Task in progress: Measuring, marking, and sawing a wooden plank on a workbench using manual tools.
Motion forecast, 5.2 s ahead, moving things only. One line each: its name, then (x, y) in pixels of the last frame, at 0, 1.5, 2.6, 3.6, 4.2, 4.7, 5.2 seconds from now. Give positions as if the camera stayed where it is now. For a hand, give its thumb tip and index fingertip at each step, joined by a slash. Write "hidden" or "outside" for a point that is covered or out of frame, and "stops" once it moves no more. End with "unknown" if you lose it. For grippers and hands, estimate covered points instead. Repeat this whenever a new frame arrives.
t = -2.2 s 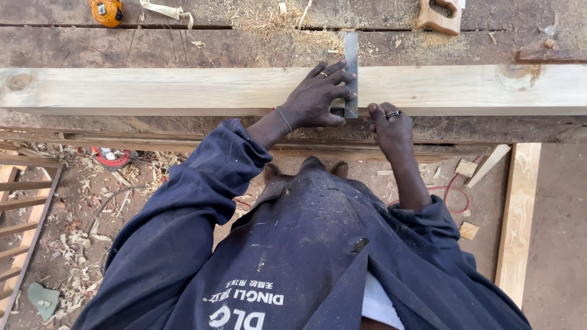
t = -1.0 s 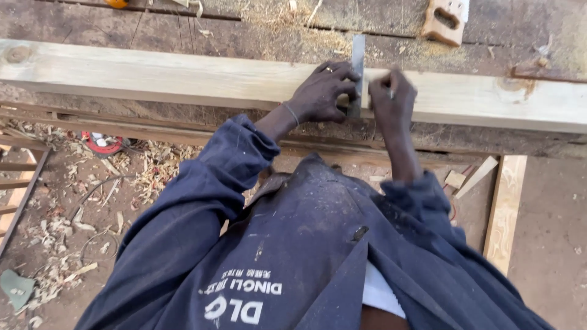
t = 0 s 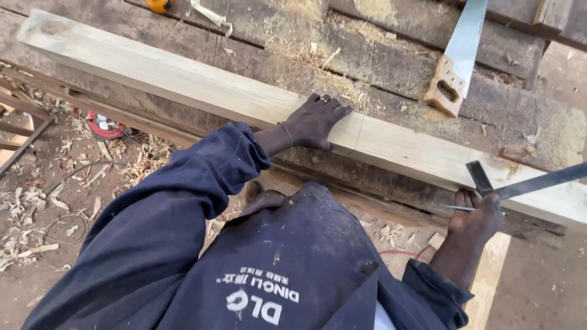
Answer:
long pale wooden plank: (360, 137) (379, 147) (364, 153) stops
metal try square with black stock: (518, 189) hidden (359, 150) stops
slim marking pen: (461, 209) (503, 234) (360, 180) (355, 187) (384, 132) (380, 190) (393, 122)
left hand: (333, 147)/(353, 105) (345, 158)/(357, 114) (333, 173)/(357, 156) (332, 176)/(355, 159) (333, 174)/(349, 158) stops
right hand: (495, 192)/(490, 189) (508, 216)/(513, 214) (353, 166)/(346, 172) (353, 170)/(342, 175) (377, 133)/(378, 140) (366, 184)/(366, 189) (381, 120)/(378, 132)

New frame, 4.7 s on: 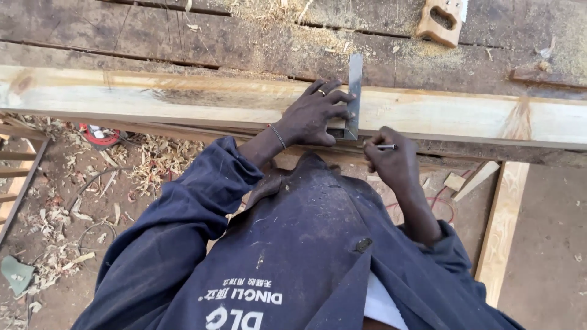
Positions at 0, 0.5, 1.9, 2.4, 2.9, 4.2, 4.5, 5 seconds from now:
metal try square with black stock: (354, 106) (354, 104) (330, 91) (323, 23) (299, 12) (307, 26) stops
slim marking pen: (383, 148) (386, 71) hidden hidden hidden hidden hidden hidden
hand saw with wooden handle: (447, 9) (447, 9) (447, 9) (447, 9) (447, 9) hidden (425, 214) outside
left hand: (332, 141)/(345, 121) (336, 139)/(347, 120) (330, 131)/(333, 120) (320, 55)/(325, 48) (313, 52)/(316, 42) (318, 129)/(331, 88) (323, 127)/(330, 87) (321, 134)/(329, 86)
right hand: (368, 144)/(369, 149) (373, 71)/(373, 85) unknown

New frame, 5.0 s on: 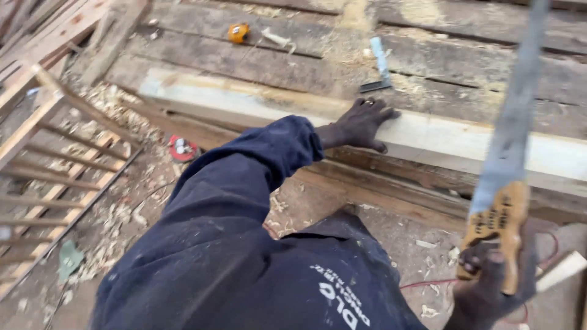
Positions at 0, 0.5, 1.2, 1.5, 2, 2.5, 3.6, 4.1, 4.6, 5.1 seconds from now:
hand saw with wooden handle: (509, 142) (447, 141) (433, 180) (432, 178) (429, 210) (431, 207) (436, 109) (431, 165) (435, 109) (435, 115)
left hand: (386, 153)/(399, 113) (406, 109)/(391, 116) (429, 108)/(407, 124) (431, 107)/(408, 122) (430, 106)/(406, 124) (432, 106)/(407, 123) (411, 129)/(407, 100) (353, 145)/(363, 100) stops
right hand: (498, 255)/(522, 220) (447, 215)/(466, 195) (433, 267)/(451, 239) (435, 265)/(453, 238) (436, 312)/(456, 282) (435, 305)/(454, 279) (445, 158)/(454, 136) (435, 245)/(451, 224) (447, 159)/(453, 138) (444, 161)/(453, 147)

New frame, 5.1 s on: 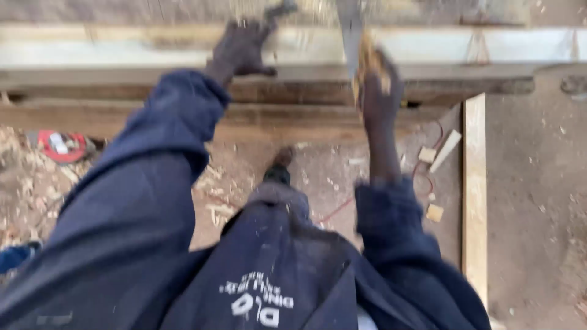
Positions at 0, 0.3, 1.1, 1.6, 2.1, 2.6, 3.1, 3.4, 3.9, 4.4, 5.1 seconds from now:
hand saw with wooden handle: (350, 23) (364, 136) (355, 69) (364, 152) (362, 138) (353, 74) (350, 20) (360, 149) (368, 144) (358, 97) (364, 154)
right hand: (371, 66)/(375, 51) (384, 220)/(395, 194) (371, 149)/(383, 127) (386, 242)/(397, 214) (382, 232)/(393, 205) (370, 145)/(380, 124) (362, 86)/(369, 64) (381, 240)/(388, 214) (375, 162)/(383, 140) (378, 172)/(386, 149) (381, 247)/(389, 217)

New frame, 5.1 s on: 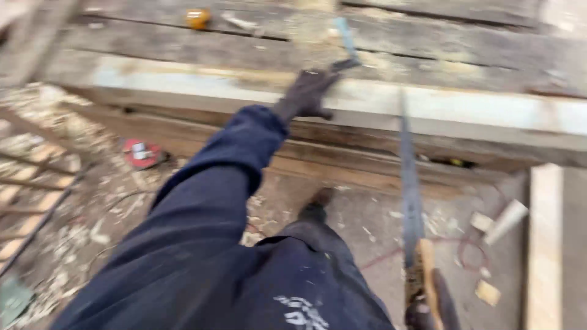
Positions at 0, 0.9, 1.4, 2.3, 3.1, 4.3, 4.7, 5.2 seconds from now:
long pale wooden plank: (399, 108) (395, 99) (394, 105) (396, 105) (398, 86) (395, 94) stops
hand saw with wooden handle: (412, 206) (409, 64) (408, 91) (408, 86) (414, 41) (406, 85) (407, 187) (404, 137)
left hand: (334, 119)/(340, 75) (334, 115)/(337, 69) (338, 117)/(340, 74) (335, 116)/(340, 74) (354, 83)/(349, 63) (347, 89)/(348, 58) (351, 80)/(337, 68) (345, 81)/(329, 73)
right hand: (422, 309)/(433, 277) (418, 108)/(425, 91) (413, 148)/(428, 134) (412, 140)/(419, 120) (414, 95)/(426, 76) (416, 135)/(427, 120) (413, 282)/(428, 262) (410, 215)/(423, 202)

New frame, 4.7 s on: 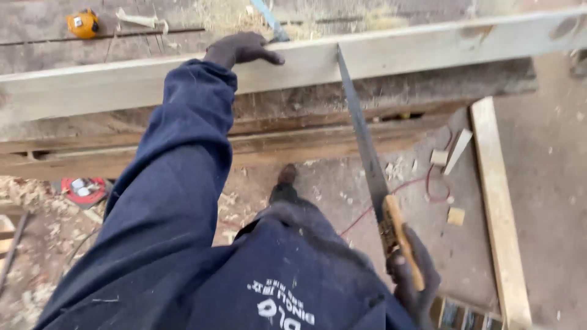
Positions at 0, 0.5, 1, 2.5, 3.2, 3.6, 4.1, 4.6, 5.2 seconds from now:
long pale wooden plank: (335, 60) (331, 62) (329, 66) (330, 60) (330, 68) (330, 52) (329, 62) (327, 66) (326, 69)
hand saw with wooden handle: (371, 163) (354, 115) (336, 51) (367, 159) (353, 118) (354, 114) (337, 52) (329, 39) (333, 52)
left hand: (285, 63)/(267, 53) (279, 66)/(260, 60) (279, 75)/(271, 42) (282, 61)/(265, 56) (281, 75)/(265, 49) (276, 53)/(260, 52) (278, 65)/(260, 54) (280, 77)/(259, 45) (278, 75)/(257, 45)
right hand: (400, 256)/(408, 229) (380, 192)/(389, 174) (355, 100)/(357, 81) (402, 252)/(407, 223) (382, 194)/(389, 174) (381, 195)/(388, 179) (356, 108)/(359, 87) (351, 82)/(352, 62) (354, 102)/(357, 80)

